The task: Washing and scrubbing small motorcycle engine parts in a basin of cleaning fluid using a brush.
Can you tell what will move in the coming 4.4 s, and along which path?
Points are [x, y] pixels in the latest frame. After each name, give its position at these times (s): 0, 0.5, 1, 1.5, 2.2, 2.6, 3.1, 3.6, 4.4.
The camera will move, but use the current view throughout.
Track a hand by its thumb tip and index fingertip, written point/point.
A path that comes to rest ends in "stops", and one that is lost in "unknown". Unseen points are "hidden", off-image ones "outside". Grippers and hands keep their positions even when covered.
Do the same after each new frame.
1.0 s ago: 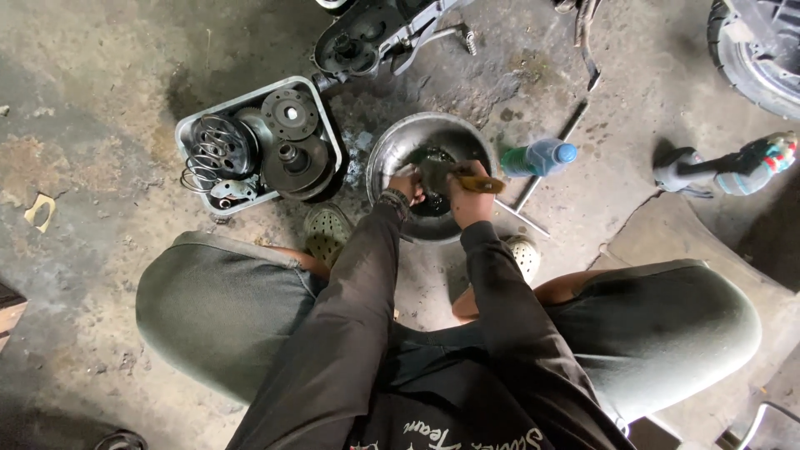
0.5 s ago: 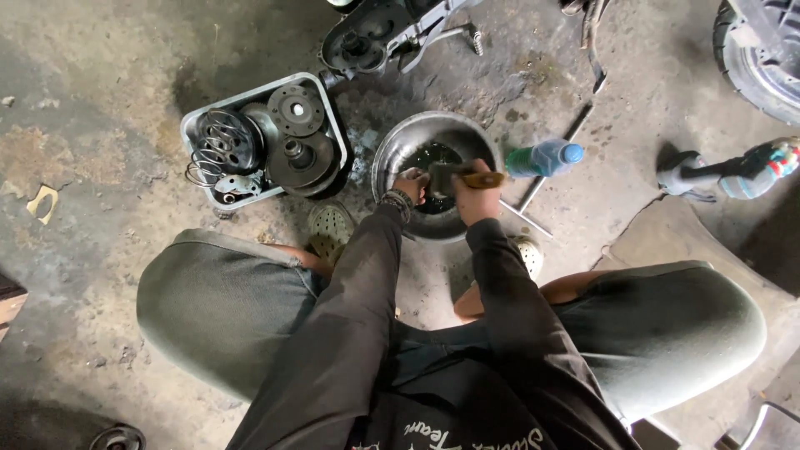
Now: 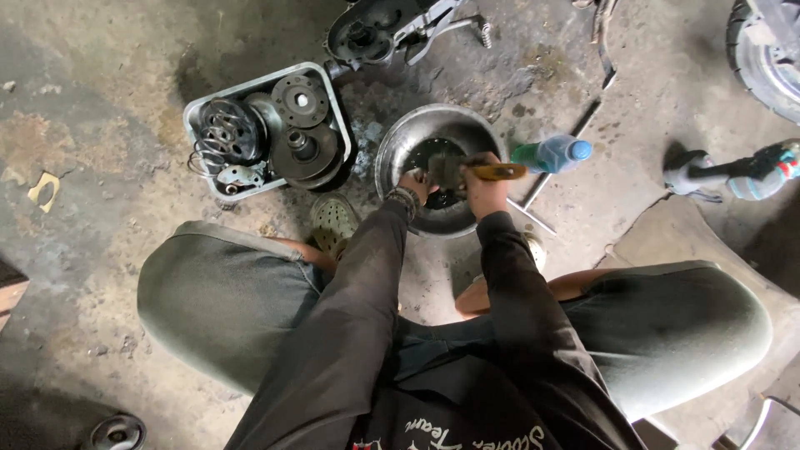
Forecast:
paintbrush with yellow wooden handle: [472, 171] [485, 168] [484, 175] [472, 179] [482, 172] [486, 184] [501, 216] stops
plastic bottle of green liquid with blue cap: [551, 154] [551, 154] [551, 154] [551, 154] [551, 154] [551, 154] [551, 154] [598, 151] [478, 222]
handful of small metal parts: [424, 183] [427, 176] [425, 182] [422, 187] [422, 183] [418, 168] [426, 159] [419, 169] [421, 179]
left hand: [437, 173]/[422, 184] [440, 164]/[430, 175] [428, 164]/[431, 165] [426, 165]/[429, 170] [428, 169]/[431, 174] [411, 154]/[426, 160] [423, 147]/[433, 141] [412, 159]/[432, 152] [413, 162]/[433, 172]
right hand: [466, 165]/[474, 156] [481, 157]/[488, 153] [480, 160]/[490, 158] [465, 168]/[468, 163] [465, 165]/[474, 160] [476, 165]/[491, 170] [545, 161]/[594, 173] [601, 134]/[635, 149] [455, 234]/[475, 208]

